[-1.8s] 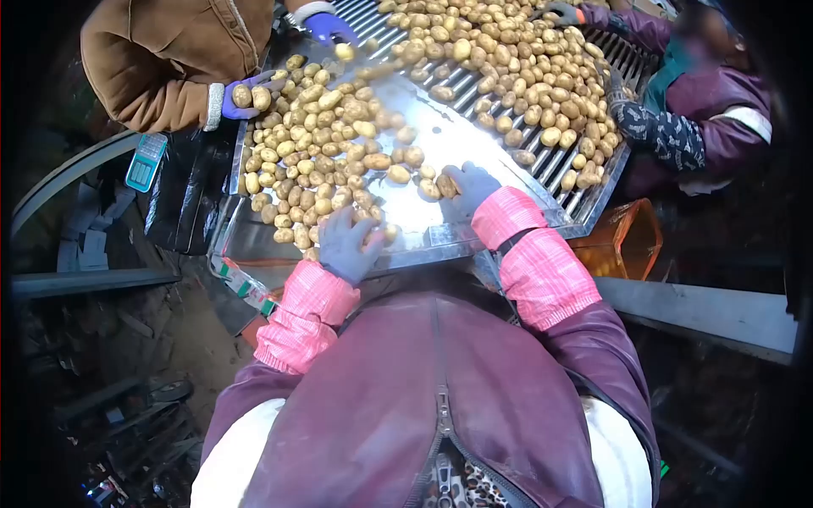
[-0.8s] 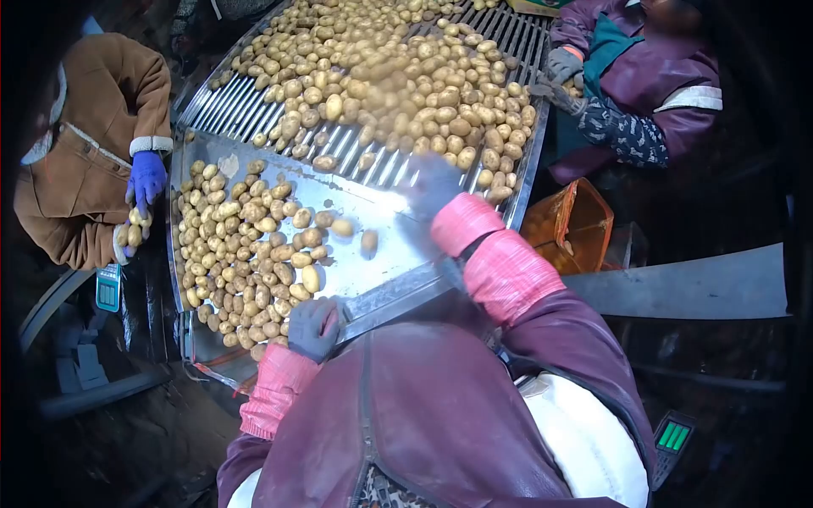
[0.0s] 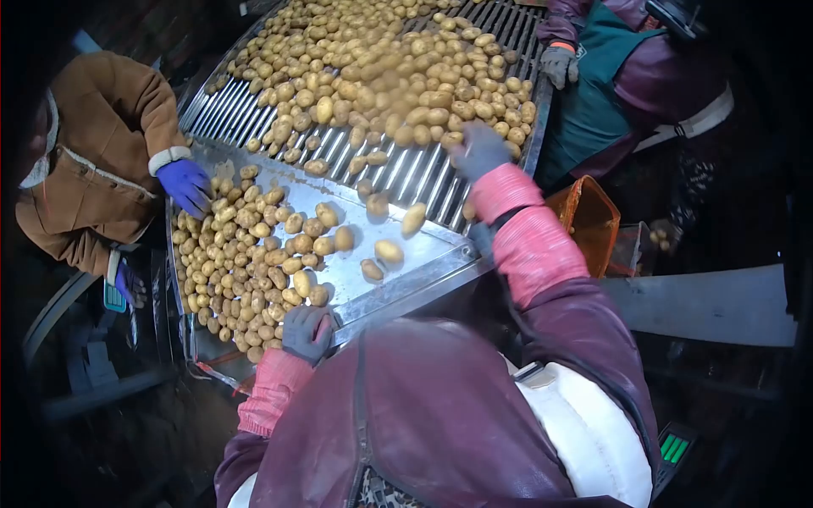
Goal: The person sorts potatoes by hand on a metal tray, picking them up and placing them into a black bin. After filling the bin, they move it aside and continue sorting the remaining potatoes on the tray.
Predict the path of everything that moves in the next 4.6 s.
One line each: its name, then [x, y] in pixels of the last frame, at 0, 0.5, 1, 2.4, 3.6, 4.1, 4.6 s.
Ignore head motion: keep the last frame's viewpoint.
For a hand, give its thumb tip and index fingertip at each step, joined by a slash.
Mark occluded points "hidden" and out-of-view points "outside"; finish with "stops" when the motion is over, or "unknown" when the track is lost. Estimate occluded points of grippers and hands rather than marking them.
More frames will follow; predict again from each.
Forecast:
handful of yellow potatoes: hidden hidden hidden hidden [318, 320] [307, 324] [283, 350]
pair of yellow potatoes: hidden hidden hidden [333, 270] [465, 298] hidden hidden
left hand: [327, 323]/[327, 313] [327, 324]/[326, 315] [336, 314]/[335, 305] [297, 278]/[319, 267] [311, 294]/[330, 296] [303, 306]/[314, 296] [264, 324]/[281, 309]
right hand: [453, 147]/[461, 128] [433, 184]/[437, 159] [419, 197]/[419, 179] [346, 267]/[343, 255] [453, 289]/[454, 287] [401, 305]/[406, 306] [300, 295]/[307, 276]

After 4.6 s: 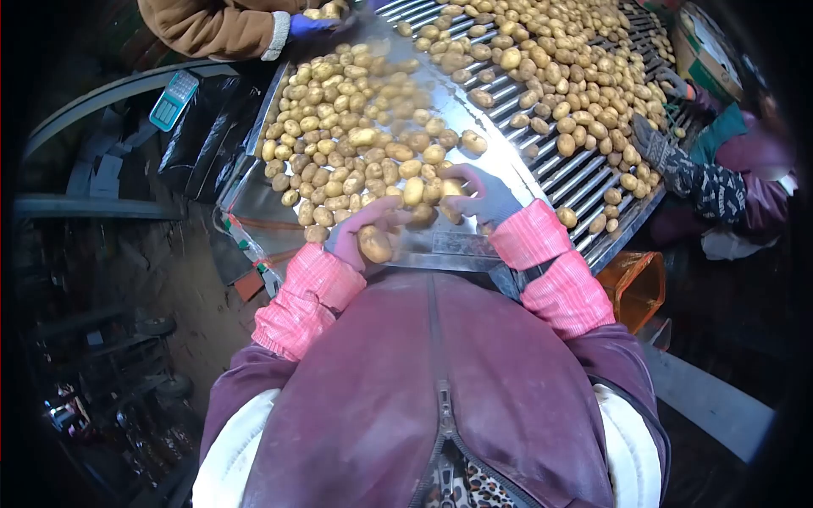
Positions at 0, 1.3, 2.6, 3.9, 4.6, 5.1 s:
handful of yellow potatoes: [376, 244] [357, 215] [383, 213] [396, 211] [541, 321] [577, 418]
left hand: [376, 206]/[398, 202] [324, 184]/[370, 175] [353, 183]/[395, 176] [363, 175]/[408, 178] [546, 275]/[562, 303] [595, 408]/[583, 417]
right hand: [443, 198]/[445, 186] [411, 200]/[405, 188] [420, 215]/[412, 191] [413, 207]/[406, 180] [585, 324]/[563, 303] [592, 424]/[586, 408]

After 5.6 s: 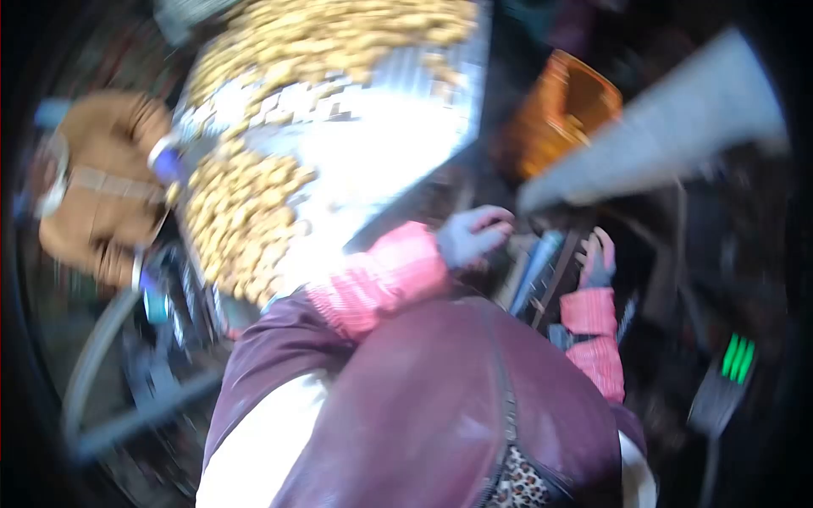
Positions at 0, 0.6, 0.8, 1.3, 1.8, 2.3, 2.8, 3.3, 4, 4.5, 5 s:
left hand: [506, 229]/[509, 221] [280, 254]/[254, 238] [261, 266]/[250, 258] [277, 225]/[255, 200] [220, 244]/[207, 240] [249, 258]/[232, 243] [256, 273]/[240, 259] [274, 269]/[251, 255] [275, 266]/[247, 257] [271, 267]/[246, 259] [214, 282]/[219, 271]
right hand: [591, 239]/[596, 228] [374, 172]/[370, 152] [374, 173]/[371, 154] [374, 173]/[373, 158] [374, 173]/[371, 157] [375, 172]/[372, 157] [334, 171]/[323, 150] [270, 232]/[254, 214] [245, 238]/[226, 236] [225, 222]/[215, 222] [211, 261]/[203, 265]

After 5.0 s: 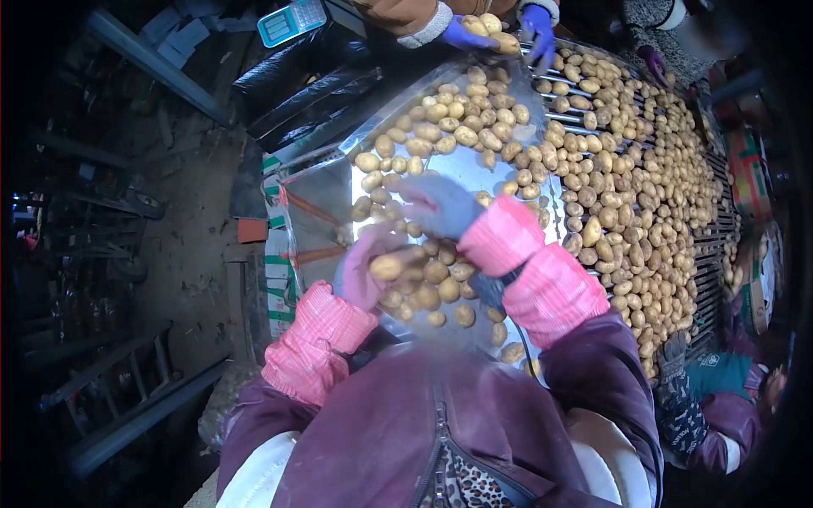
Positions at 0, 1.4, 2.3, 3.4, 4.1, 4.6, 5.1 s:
handful of yellow potatoes: [391, 265] [342, 312] [364, 307] [407, 325] [422, 317] [422, 317] [443, 307]
left hand: [384, 241]/[395, 227] [322, 281]/[358, 283] [336, 276]/[377, 279] [399, 279]/[434, 307] [425, 278]/[444, 299] [428, 284]/[446, 298] [453, 276]/[470, 277]
right hand: [407, 213]/[395, 193] [448, 299]/[456, 246] [495, 297]/[495, 272] [490, 237]/[494, 213] [494, 236]/[491, 217] [487, 180]/[492, 157] [512, 267]/[525, 240]

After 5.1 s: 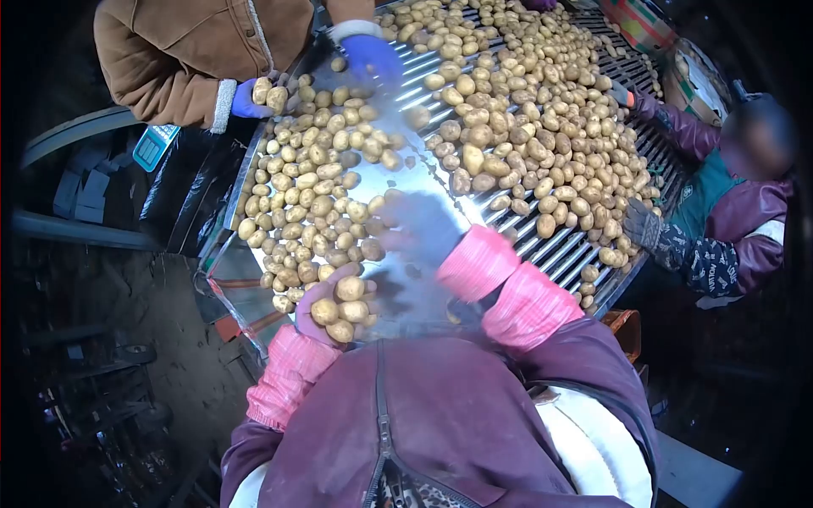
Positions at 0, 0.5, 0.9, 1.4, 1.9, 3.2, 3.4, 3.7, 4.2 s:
handful of yellow potatoes: [343, 309] [347, 313] [348, 313] [348, 314] [354, 318] [521, 479] hidden hidden hidden
left hand: [332, 279]/[357, 271] [347, 282]/[366, 282] [343, 285]/[363, 280] [345, 287]/[366, 285] [350, 291]/[374, 288] [550, 475]/[538, 478] [530, 449]/[526, 450] [497, 399]/[508, 385] [366, 322]/[371, 301]
right hand: [384, 241]/[383, 211] [439, 190]/[444, 173] [449, 171]/[441, 149] [427, 221]/[436, 194] [453, 230]/[460, 211] [528, 488]/[529, 483] [528, 483]/[530, 478] [555, 415]/[560, 404] [499, 289]/[505, 269]

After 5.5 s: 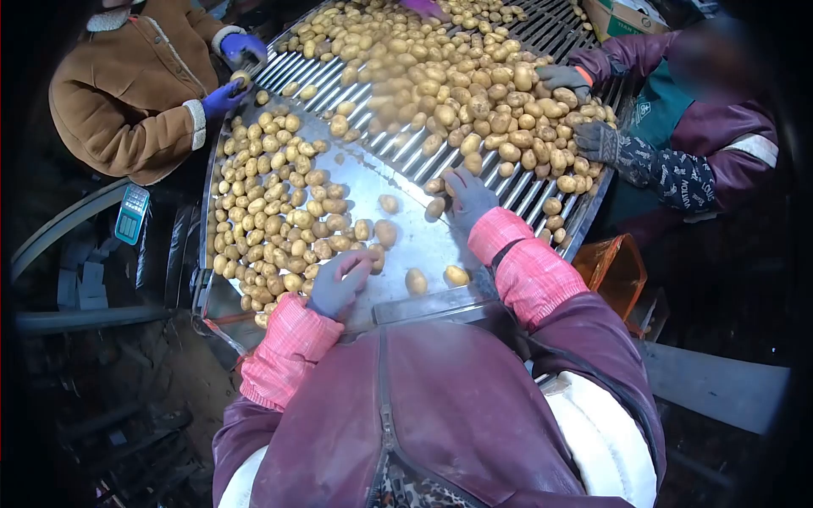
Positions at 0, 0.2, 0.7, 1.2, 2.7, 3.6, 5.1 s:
handful of yellow potatoes: hidden [378, 215] [350, 259] [333, 258] [296, 244] [298, 280] [286, 328]
left hand: [369, 265]/[374, 255] [343, 225]/[373, 222] [330, 230]/[362, 240] [319, 233]/[352, 226] [278, 214]/[310, 200] [269, 262]/[304, 246] [254, 306]/[289, 291]
right hand: [450, 206]/[444, 176] [396, 220]/[394, 184] [444, 187]/[434, 167] [408, 144]/[408, 120] [329, 192]/[318, 179] [437, 168]/[429, 151] [452, 216]/[458, 188]

